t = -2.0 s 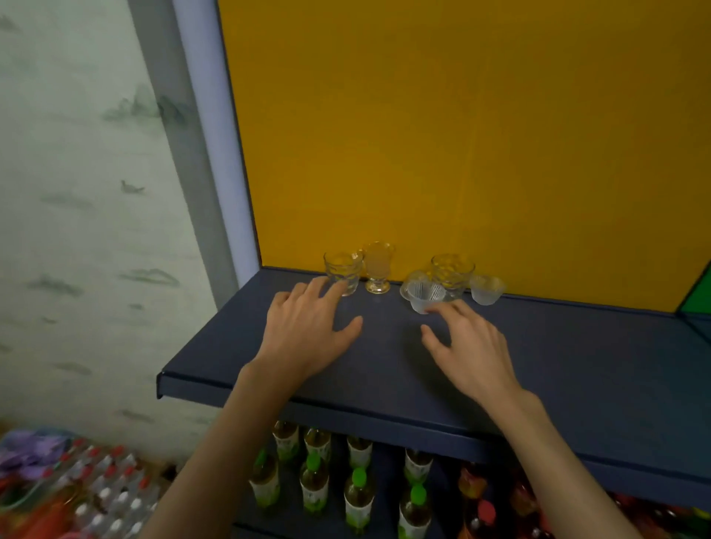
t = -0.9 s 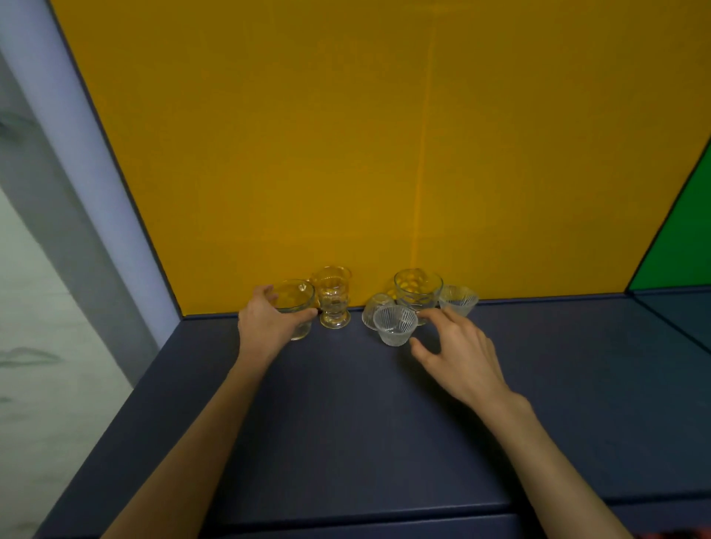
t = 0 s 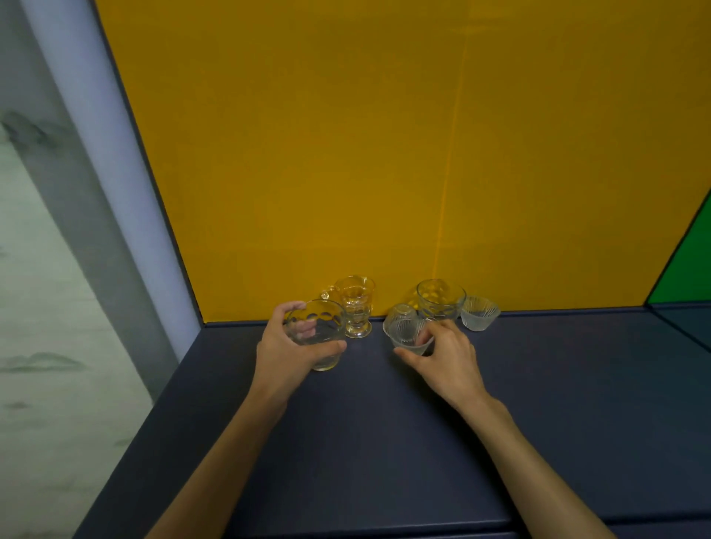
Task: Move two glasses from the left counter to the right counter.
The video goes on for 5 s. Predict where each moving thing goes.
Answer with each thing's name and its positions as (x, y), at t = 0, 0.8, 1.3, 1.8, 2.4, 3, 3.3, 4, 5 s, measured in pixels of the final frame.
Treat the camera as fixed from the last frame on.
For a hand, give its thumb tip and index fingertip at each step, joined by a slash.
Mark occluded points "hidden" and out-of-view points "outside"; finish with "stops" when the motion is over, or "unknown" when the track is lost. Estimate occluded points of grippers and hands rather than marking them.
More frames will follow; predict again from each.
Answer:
clear glass tumbler: (318, 331) (413, 351) (628, 406) outside outside outside outside outside outside
small ribbed glass cup: (412, 336) (501, 373) outside outside outside outside outside outside outside
left hand: (345, 344)/(309, 305) (441, 385)/(407, 322) (679, 461)/(622, 368) outside outside outside outside outside outside
right hand: (396, 352)/(420, 350) (475, 392)/(517, 346) outside outside outside outside outside outside outside

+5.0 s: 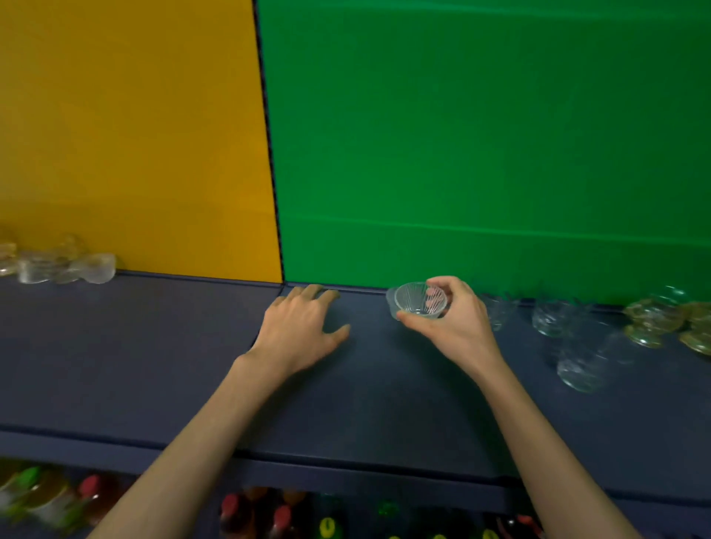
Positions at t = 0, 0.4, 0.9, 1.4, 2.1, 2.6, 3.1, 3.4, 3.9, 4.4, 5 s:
small ribbed glass cup: (420, 301) (349, 297) (343, 299) stops
left hand: (352, 322)/(338, 286) (297, 315)/(294, 284) (290, 306)/(289, 277) (296, 298)/(291, 273) (229, 335)/(215, 301) outside outside outside outside outside outside
right hand: (399, 316)/(427, 284) (327, 302)/(361, 283) (321, 306)/(355, 287) (331, 304)/(354, 280) (263, 323)/(273, 290) (32, 358)/(62, 308) outside outside outside outside outside/(29, 241)

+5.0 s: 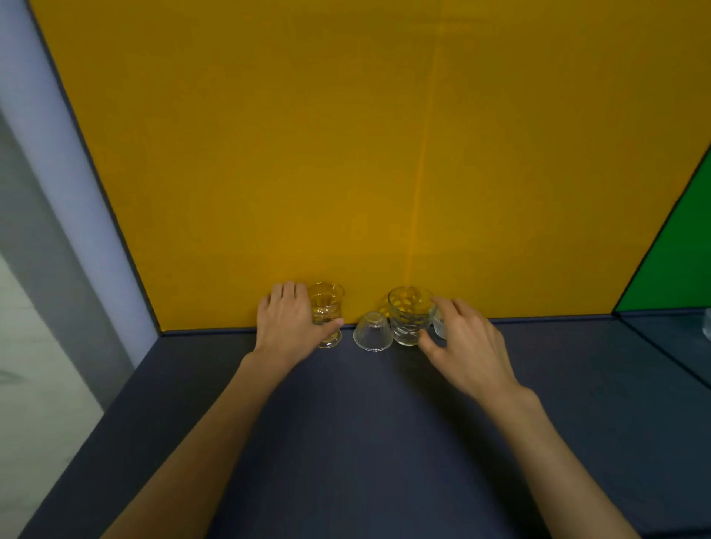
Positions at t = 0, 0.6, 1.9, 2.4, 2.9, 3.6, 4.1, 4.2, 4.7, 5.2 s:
amber footed glass with handle: (325, 311) (310, 319) (383, 335) (604, 408) outside outside outside outside outside outside
clear glass tumbler: (410, 315) (410, 313) (488, 350) outside outside outside outside outside outside outside
left hand: (345, 317)/(303, 294) (334, 325)/(292, 295) (416, 341)/(373, 299) (664, 438)/(593, 365) outside outside outside outside outside outside
right hand: (422, 332)/(433, 301) (393, 330)/(436, 302) (449, 360)/(512, 323) outside outside outside outside outside outside outside

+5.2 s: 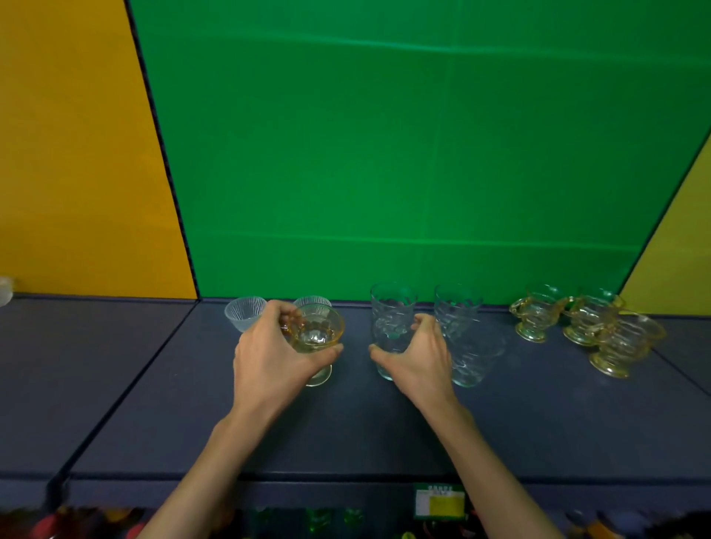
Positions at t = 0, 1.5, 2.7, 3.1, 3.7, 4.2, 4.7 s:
amber footed glass with handle: (314, 339) (586, 343) (565, 345) stops
left hand: (341, 346)/(299, 315) (639, 351)/(581, 319) (610, 342)/(569, 299) (540, 371)/(488, 328) (126, 538)/(88, 448) outside outside
right hand: (369, 348)/(414, 318) (688, 382)/(682, 358) (649, 362)/(634, 336) (551, 378)/(531, 346) (156, 518)/(164, 448) outside outside

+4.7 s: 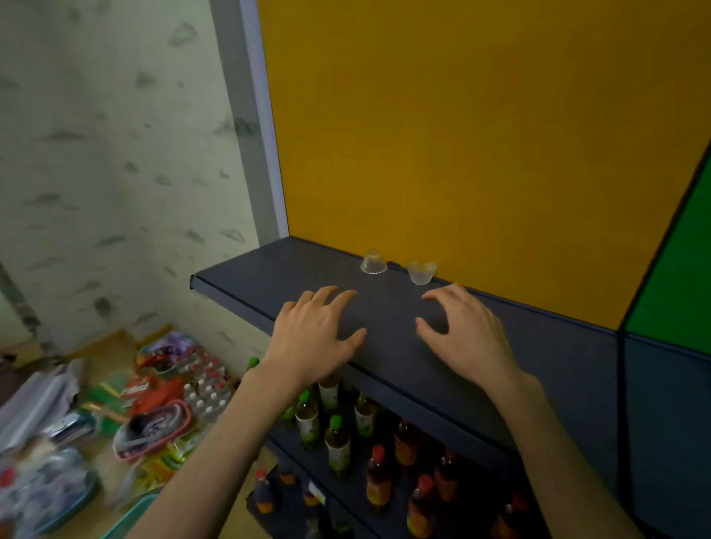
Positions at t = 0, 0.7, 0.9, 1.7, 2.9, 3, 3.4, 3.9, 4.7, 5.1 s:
small ribbed glass cup: (373, 262) (373, 262) (373, 262) (376, 260) (369, 252) (375, 254) (424, 284) (575, 408) outside outside
small ribbed glass cup: (421, 272) (421, 272) (421, 272) (421, 272) (425, 273) (431, 274) (487, 310) outside outside outside
left hand: (366, 324)/(353, 282) (360, 271)/(360, 247) (359, 263)/(358, 242) (383, 267)/(373, 253) (368, 261)/(370, 239) (373, 264)/(381, 240) (413, 300)/(435, 276) (584, 461)/(589, 390) outside outside
right hand: (416, 316)/(423, 295) (401, 282)/(417, 269) (406, 280)/(425, 269) (412, 279)/(446, 266) (403, 279)/(431, 265) (407, 280)/(437, 264) (448, 312)/(492, 299) (623, 485)/outside outside outside

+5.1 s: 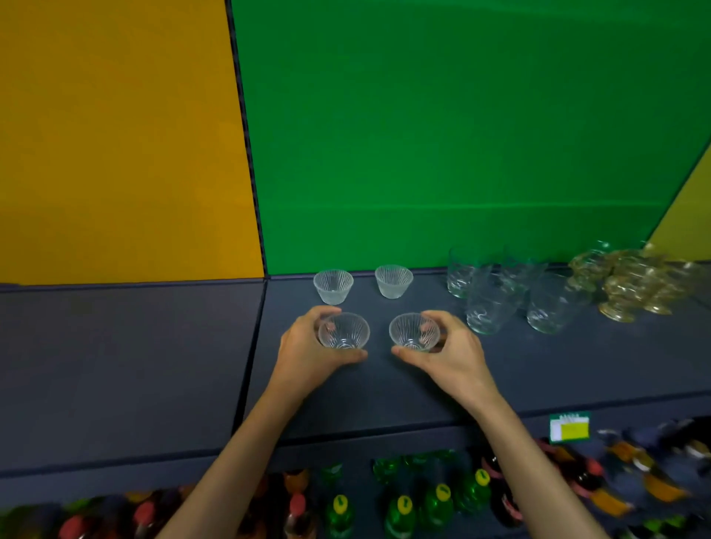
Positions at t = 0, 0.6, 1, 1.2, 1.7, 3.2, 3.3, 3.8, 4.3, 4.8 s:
small ribbed glass cup: (333, 286) (333, 286) (333, 286) (333, 286) (333, 284) (352, 318) (351, 320) (345, 328) stops
small ribbed glass cup: (414, 332) (409, 324) (408, 329) (408, 329) (408, 329) (408, 329) (408, 329) (403, 338) (400, 341) hidden
small ribbed glass cup: (393, 280) (393, 280) (393, 280) (393, 280) (395, 279) (411, 315) (409, 316) (404, 324) (399, 324) hidden
left hand: (365, 355)/(341, 313) (372, 341)/(343, 306) (372, 308)/(331, 287) (359, 278)/(323, 261) (355, 289)/(318, 264) (374, 335)/(341, 303) (377, 338)/(342, 305) (365, 350)/(334, 311) (369, 324)/(335, 289) (428, 310)/(413, 266)
right hand: (392, 350)/(416, 317) (396, 341)/(410, 311) (400, 309)/(414, 282) (404, 282)/(415, 263) (389, 286)/(408, 263) (399, 334)/(412, 300) (397, 335)/(410, 300) (391, 346)/(403, 307) (396, 319)/(404, 294) (469, 313)/(475, 288)

